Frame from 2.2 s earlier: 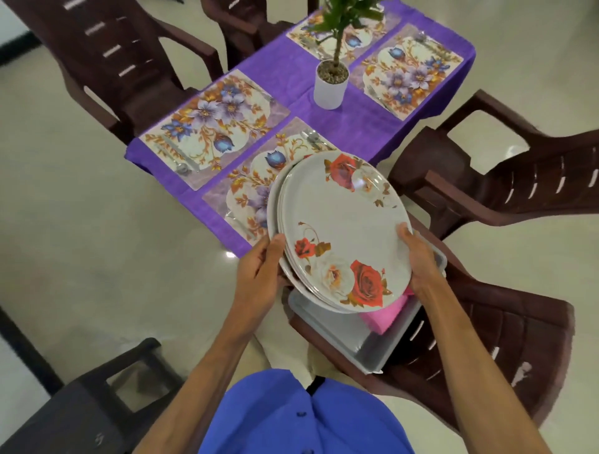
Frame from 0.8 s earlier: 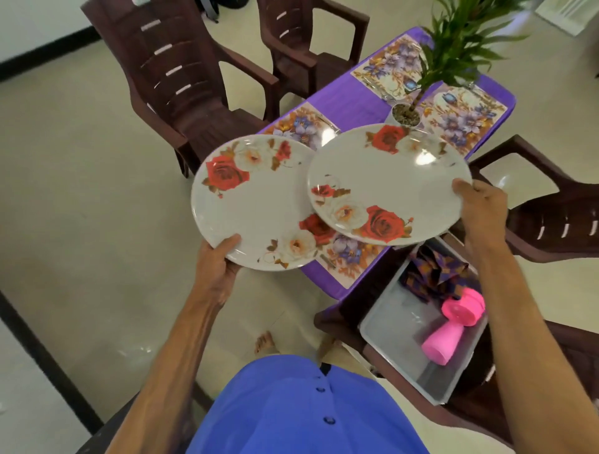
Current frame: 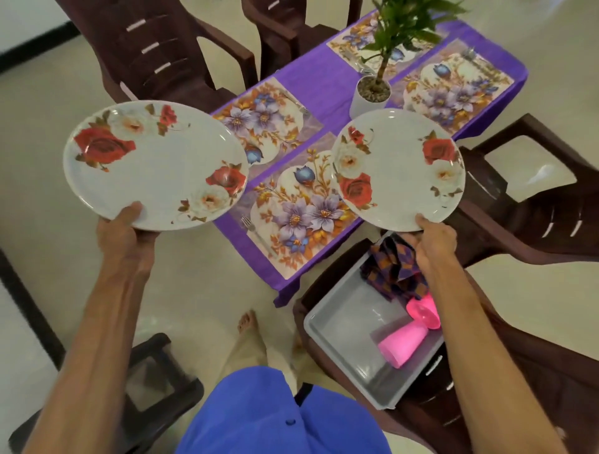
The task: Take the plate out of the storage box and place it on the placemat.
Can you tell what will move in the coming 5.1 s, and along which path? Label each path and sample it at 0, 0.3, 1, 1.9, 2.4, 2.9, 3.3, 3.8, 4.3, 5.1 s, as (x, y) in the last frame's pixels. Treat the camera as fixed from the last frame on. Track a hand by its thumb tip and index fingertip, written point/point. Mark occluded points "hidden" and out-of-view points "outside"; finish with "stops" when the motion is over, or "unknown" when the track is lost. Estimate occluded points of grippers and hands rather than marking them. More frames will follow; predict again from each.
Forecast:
white plate with rose pattern: (399, 169) (347, 197) (313, 207) (319, 196) stops
white plate with rose pattern: (156, 165) (141, 148) (131, 131) (159, 139) (162, 142) (156, 144) (152, 144) (163, 154) (205, 147) (168, 99)
left hand: (145, 209)/(125, 188) (132, 193)/(113, 171) (120, 170)/(102, 150) (142, 172)/(129, 158) (144, 174)/(133, 160) (139, 177)/(127, 161) (135, 179)/(124, 162) (145, 190)/(137, 173) (160, 171)/(165, 164) (76, 86)/(85, 84)
right hand: (413, 218)/(417, 211) (366, 235)/(371, 225) (332, 235)/(338, 230) (346, 234)/(349, 233) (351, 232)/(351, 229) (342, 234)/(346, 234) (342, 236)/(346, 236) (344, 217)/(346, 218) (269, 163)/(278, 175) (216, 94)/(215, 100)

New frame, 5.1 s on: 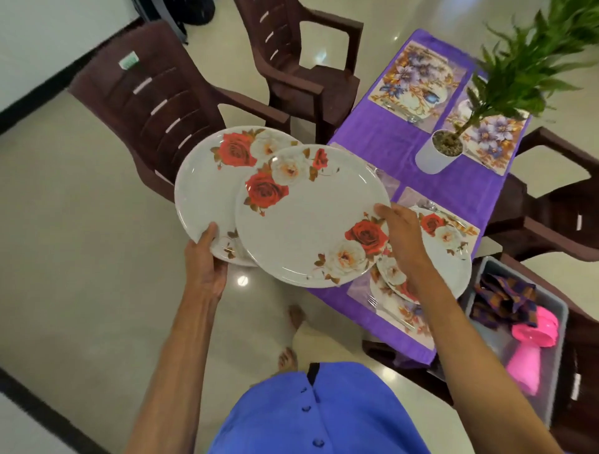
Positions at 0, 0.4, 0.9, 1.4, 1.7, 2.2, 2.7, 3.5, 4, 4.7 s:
white plate with rose pattern: (313, 214) (358, 154) (340, 202) (334, 213) (336, 210) (341, 208) (340, 208) (335, 208) stops
white plate with rose pattern: (217, 192) (201, 137) (195, 102) (211, 104) (215, 109) (223, 112) (229, 115) (232, 118) (232, 129) (145, 103)
left hand: (220, 227)/(215, 218) (177, 165)/(172, 158) (169, 119)/(169, 116) (183, 115)/(185, 112) (189, 120)/(189, 118) (197, 122)/(195, 120) (203, 125)/(202, 125) (206, 129)/(205, 128) (201, 140)/(202, 137) (90, 102)/(101, 105)
right hand: (380, 206)/(370, 208) (378, 186)/(378, 180) (323, 227)/(333, 229) (313, 235)/(326, 237) (316, 234)/(324, 233) (333, 238)/(333, 242) (342, 241)/(342, 246) (335, 242)/(335, 247) (327, 182)/(318, 194) (202, 125)/(209, 129)

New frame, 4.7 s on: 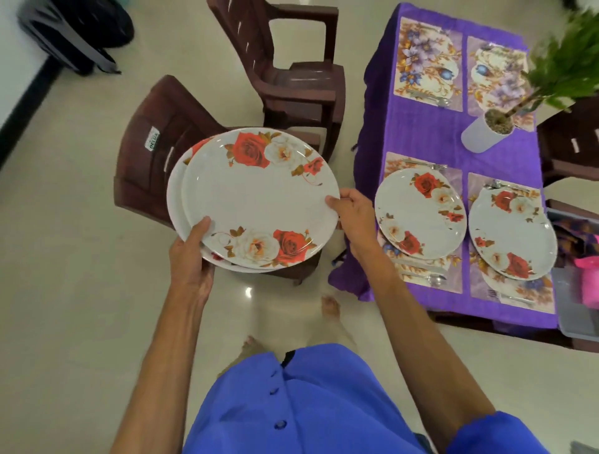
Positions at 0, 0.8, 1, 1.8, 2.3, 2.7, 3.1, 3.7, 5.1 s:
white plate with rose pattern: (260, 198) (168, 99) (160, 95) outside outside outside outside (429, 16) (432, 42)
white plate with rose pattern: (176, 201) (63, 66) (66, 22) outside outside outside outside outside outside
left hand: (212, 223)/(208, 217) (86, 101)/(90, 92) (69, 57)/(78, 49) outside outside outside outside outside outside
right hand: (328, 199)/(330, 198) (235, 116)/(223, 117) (219, 86)/(215, 86) (183, 7)/(184, 14) outside outside outside (422, 42)/(425, 46) (418, 83)/(412, 84)

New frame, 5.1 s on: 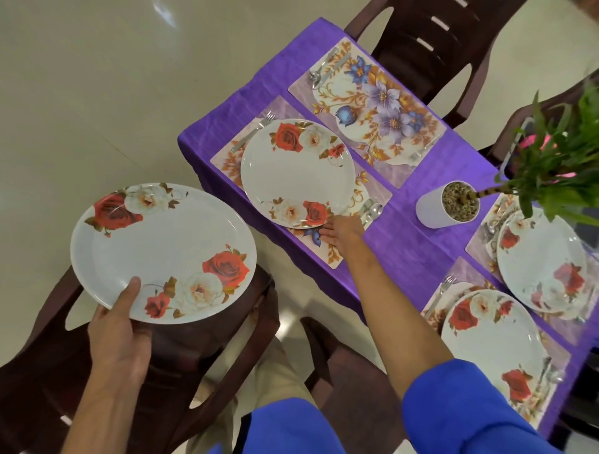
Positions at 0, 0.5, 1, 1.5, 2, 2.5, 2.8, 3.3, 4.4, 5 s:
white plate with rose pattern: (164, 253) (163, 253) (162, 252) (163, 250) (154, 251) (131, 275) (120, 285) (108, 314) outside outside
left hand: (139, 282)/(127, 269) (139, 280)/(124, 268) (137, 280)/(124, 269) (141, 278)/(127, 266) (129, 280)/(115, 267) (108, 306)/(97, 294) (94, 321)/(79, 308) (52, 362)/(50, 341) outside outside
right hand: (330, 220)/(323, 224) (334, 225)/(330, 225) (330, 213)/(338, 224) (344, 217)/(340, 213) (343, 216)/(352, 212) (325, 233)/(324, 230) (333, 230)/(331, 227) (274, 252)/(268, 261) outside outside

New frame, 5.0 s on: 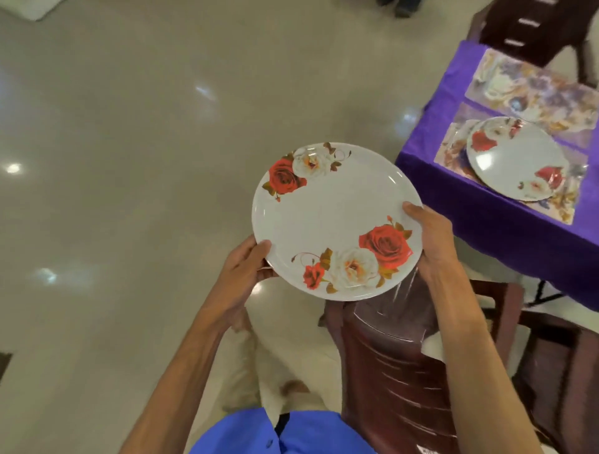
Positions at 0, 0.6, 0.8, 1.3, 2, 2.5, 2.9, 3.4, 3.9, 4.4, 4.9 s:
white plate with rose pattern: (338, 221) (359, 75) (375, 41) outside (498, 16) (544, 25) (545, 32) (548, 66) (554, 79) (558, 76) (540, 93)
left hand: (267, 243)/(283, 237) (299, 60)/(307, 68) (326, 16)/(333, 25) outside outside outside/(519, 10) (530, 2)/(526, 8) (540, 24)/(539, 31) (568, 37)/(567, 43) (593, 35)/(598, 41) (562, 54)/(566, 58)
right hand: (402, 209)/(398, 207) (407, 86)/(404, 91) (415, 59)/(413, 62) outside/(461, 1) (519, 5)/(530, 13) (548, 16)/(557, 35) (550, 17)/(562, 30) (556, 70)/(556, 80) (559, 91)/(555, 98) (552, 88)/(542, 98) (529, 110)/(526, 114)

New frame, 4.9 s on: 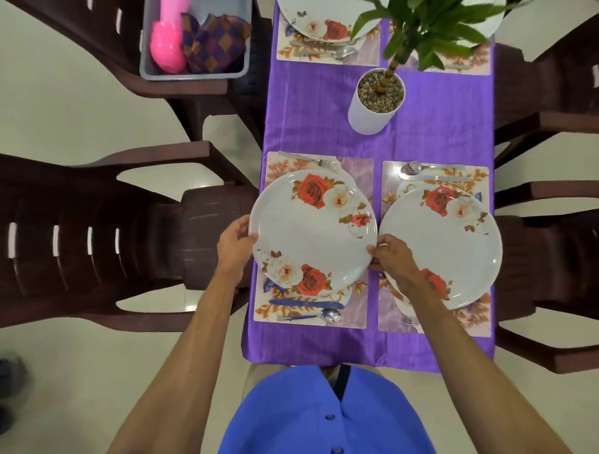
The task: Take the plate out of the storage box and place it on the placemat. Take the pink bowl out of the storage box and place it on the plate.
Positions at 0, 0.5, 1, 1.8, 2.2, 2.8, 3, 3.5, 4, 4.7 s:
left hand: (261, 231)/(255, 219) (258, 237)/(248, 225) (258, 234)/(250, 225) (243, 240)/(240, 226) (130, 297)/(139, 279) outside outside outside outside outside
right hand: (370, 248)/(371, 248) (372, 252)/(366, 253) (375, 254)/(367, 256) (376, 248)/(374, 254) (258, 267)/(253, 265) outside outside outside outside outside

